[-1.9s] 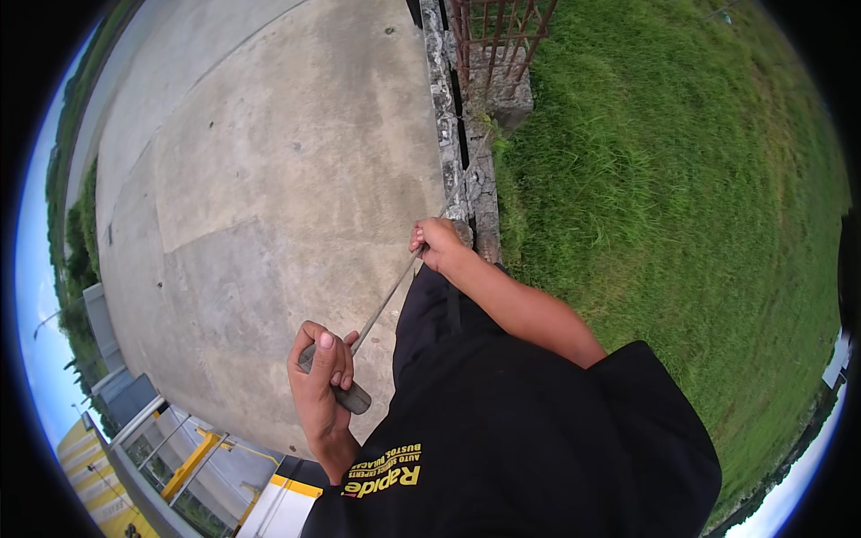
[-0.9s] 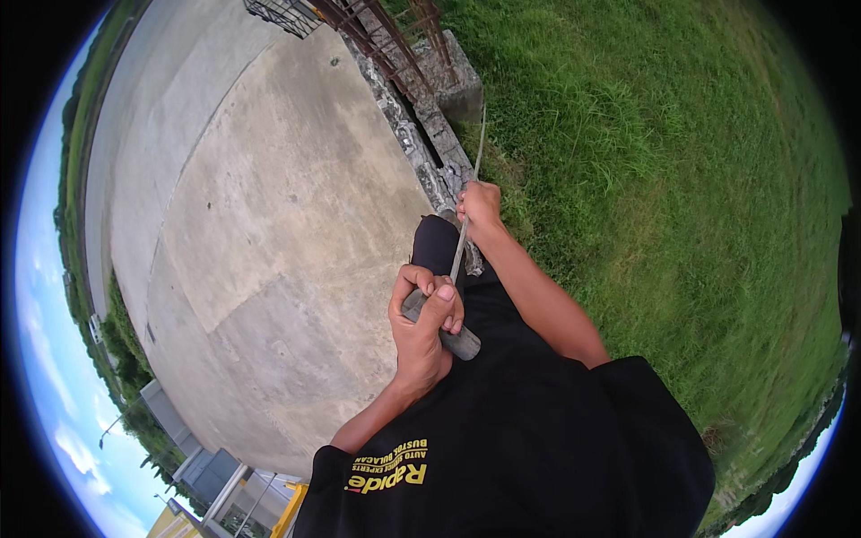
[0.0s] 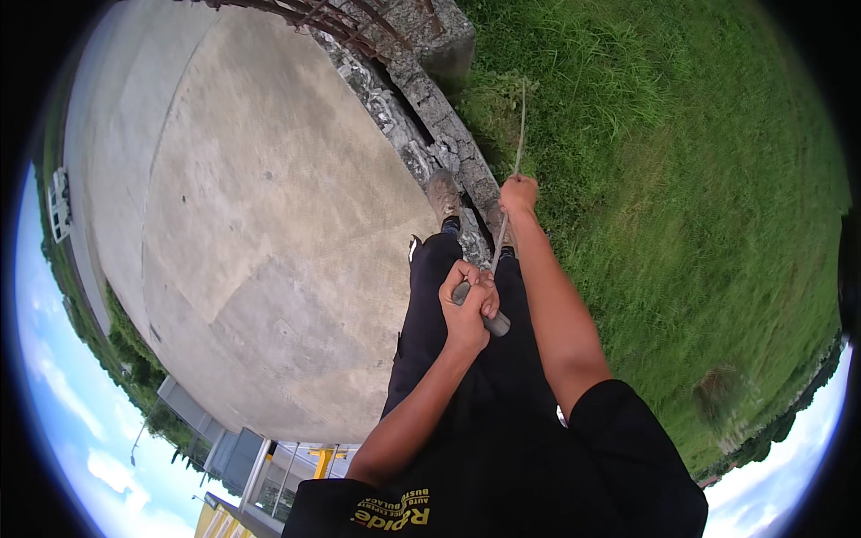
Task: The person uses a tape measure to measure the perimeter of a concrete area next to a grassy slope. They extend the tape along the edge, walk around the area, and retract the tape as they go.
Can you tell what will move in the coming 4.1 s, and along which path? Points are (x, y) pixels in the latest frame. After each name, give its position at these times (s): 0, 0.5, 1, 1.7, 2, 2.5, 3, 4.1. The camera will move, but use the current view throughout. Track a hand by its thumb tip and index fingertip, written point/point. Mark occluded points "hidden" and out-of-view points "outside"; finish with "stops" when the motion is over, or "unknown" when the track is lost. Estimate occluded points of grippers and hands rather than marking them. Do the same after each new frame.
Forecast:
long metal rod with pipe T-handle: (506, 222) (487, 230) (548, 246) (509, 255) (509, 234) (561, 257) (554, 218) (524, 198)
left hand: (493, 281)/(478, 285) (449, 311)/(440, 315) (478, 282)/(470, 279) (524, 330)/(533, 312) (521, 285)/(532, 272) (544, 309)/(561, 298) (544, 306)/(547, 290) (530, 249)/(538, 256)
right hand: (513, 176)/(508, 183) (488, 202)/(483, 201) (590, 203)/(584, 199) (491, 209)/(486, 212) (488, 188)/(485, 192) (562, 217)/(557, 215) (552, 221)/(556, 209) (522, 207)/(525, 204)

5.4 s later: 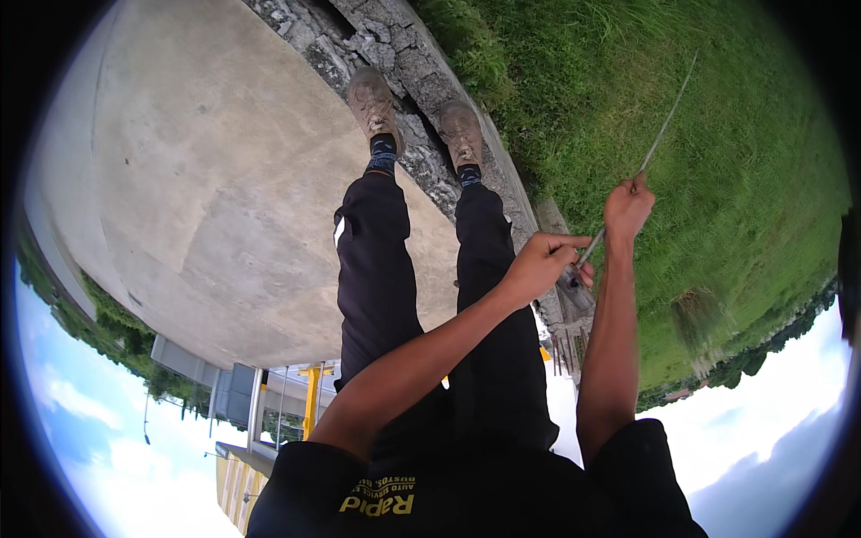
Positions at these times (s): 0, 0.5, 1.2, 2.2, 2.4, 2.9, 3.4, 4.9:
long metal rod with pipe T-handle: (643, 169) (537, 255) (533, 299) (558, 158) (551, 203) (523, 258) (563, 199) (535, 198)
left hand: (575, 252)/(587, 239) (528, 196)/(536, 210) (531, 214)/(533, 224) (572, 325)/(553, 253) (589, 328)/(551, 295) (571, 304)/(544, 296) (544, 296)/(529, 289) (557, 254)/(549, 241)
right hand: (628, 181)/(641, 171) (534, 261)/(532, 237) (533, 246)/(524, 237) (549, 158)/(546, 148) (541, 206)/(536, 202) (508, 210)/(510, 213) (596, 127)/(596, 110) (535, 164)/(529, 153)

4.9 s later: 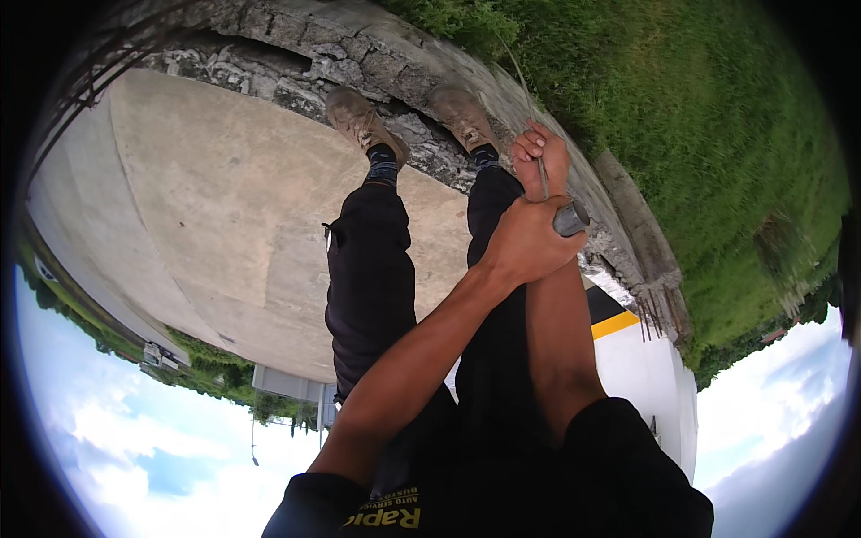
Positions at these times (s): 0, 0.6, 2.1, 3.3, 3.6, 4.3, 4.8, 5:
long metal rod with pipe T-handle: (541, 168) (494, 130) (535, 77) (545, 109) (517, 94) (641, 109) (532, 169) (540, 158)
left hand: (575, 233)/(564, 218) (521, 186)/(501, 168) (522, 169)/(512, 148) (515, 198)/(513, 168) (523, 181)/(510, 139) (592, 219)/(586, 208) (546, 188)/(536, 195) (549, 175)/(539, 178)
right hand: (536, 125)/(526, 116) (487, 98)/(480, 95) (527, 81)/(523, 84) (538, 114)/(535, 117) (514, 100)/(513, 104) (636, 115)/(627, 108) (521, 146)/(523, 151) (521, 137)/(523, 140)

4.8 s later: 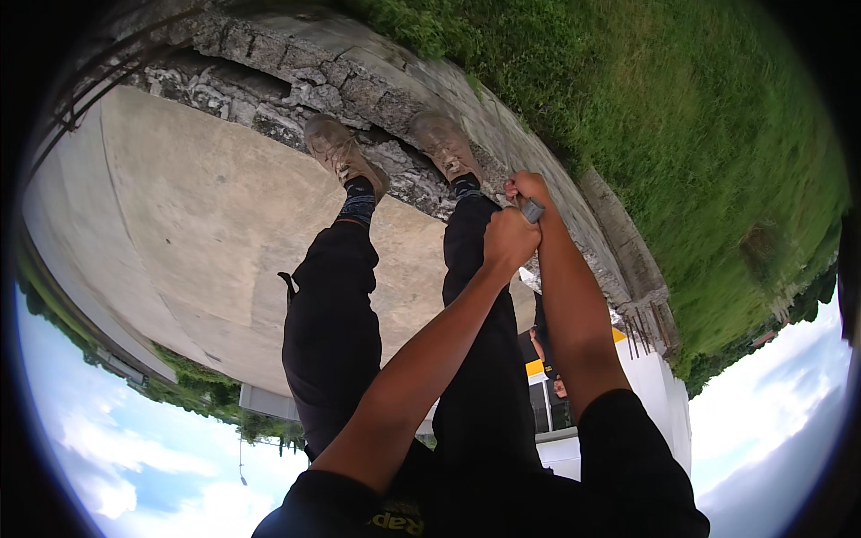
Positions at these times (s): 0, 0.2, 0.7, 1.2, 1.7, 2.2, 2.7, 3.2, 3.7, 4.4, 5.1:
long metal rod with pipe T-handle: (519, 200) (528, 188) (548, 155) (535, 130) (453, 146) (488, 111) (506, 120) (512, 112) (497, 110) (494, 129) (455, 236)
left hand: (533, 222)/(523, 228) (537, 208)/(527, 210) (523, 236)/(519, 219) (533, 224)/(515, 218) (471, 169)/(462, 179) (485, 192)/(466, 144) (505, 207)/(487, 187) (524, 179)/(509, 152) (504, 178)/(487, 165) (497, 186)/(488, 187) (469, 405)/(442, 389)
right hand: (509, 174)/(511, 180) (509, 165)/(511, 168) (547, 156)/(542, 149) (531, 136)/(527, 122) (437, 122)/(440, 124) (490, 103)/(481, 95) (505, 124)/(497, 115) (510, 112)/(510, 113) (494, 114)/(498, 116) (491, 129)/(493, 135) (477, 201)/(464, 228)

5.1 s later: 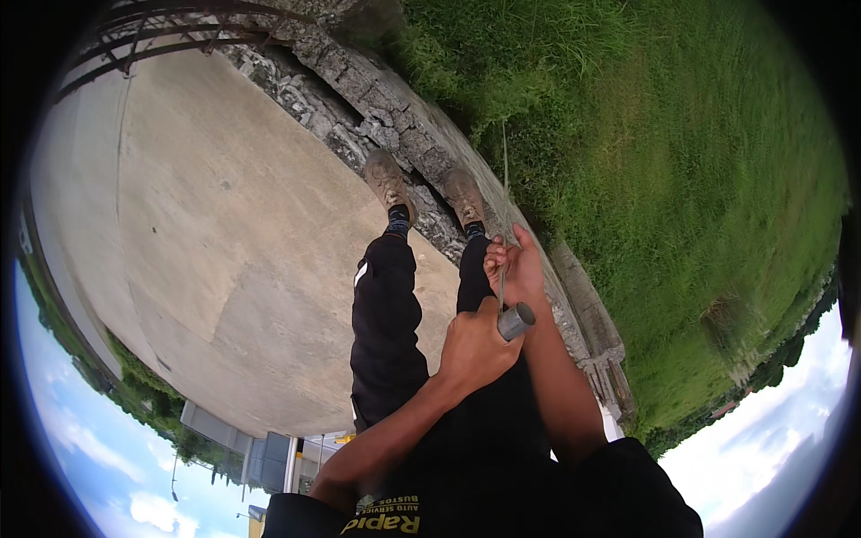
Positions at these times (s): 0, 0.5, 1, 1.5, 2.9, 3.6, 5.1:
long metal rod with pipe T-handle: (506, 235) (489, 357) (572, 488) hidden (548, 367) (493, 463) outside
left hand: (512, 330)/(494, 321) (500, 505)/(470, 495) outside (419, 473)/(426, 464) outside outside/(520, 513) (59, 200)/(78, 176)
right hand: (511, 225)/(502, 238) (489, 320)/(481, 305) (650, 349)/(608, 360) unknown

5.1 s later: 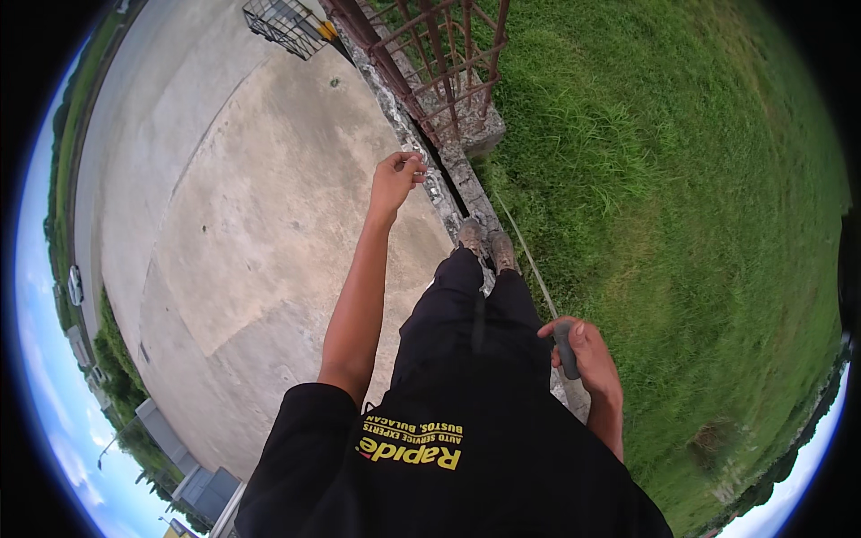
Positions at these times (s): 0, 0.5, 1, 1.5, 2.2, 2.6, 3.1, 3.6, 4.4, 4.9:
long metal rod with pipe T-handle: (538, 276) (582, 268) (538, 231) (534, 225) (544, 234) (533, 224) (533, 213) (532, 220) (616, 251) (585, 225)
left hand: (414, 158)/(420, 158) (418, 222)/(424, 221) (427, 138)/(428, 143) (429, 127)/(427, 132) (507, 141)/(484, 130) (442, 127)/(437, 136) (431, 124)/(435, 130) (421, 145)/(428, 142) (380, 26)/(338, 25) (482, 104)/(464, 78)
right hand: (560, 324)/(552, 334) (639, 399)/(648, 370) (643, 360)/(655, 347) (640, 354)/(649, 349) (642, 358)/(653, 347) (643, 370)/(649, 360) (631, 351)/(639, 341) (626, 363)/(637, 349) (679, 337)/(685, 325) (598, 295)/(602, 276)

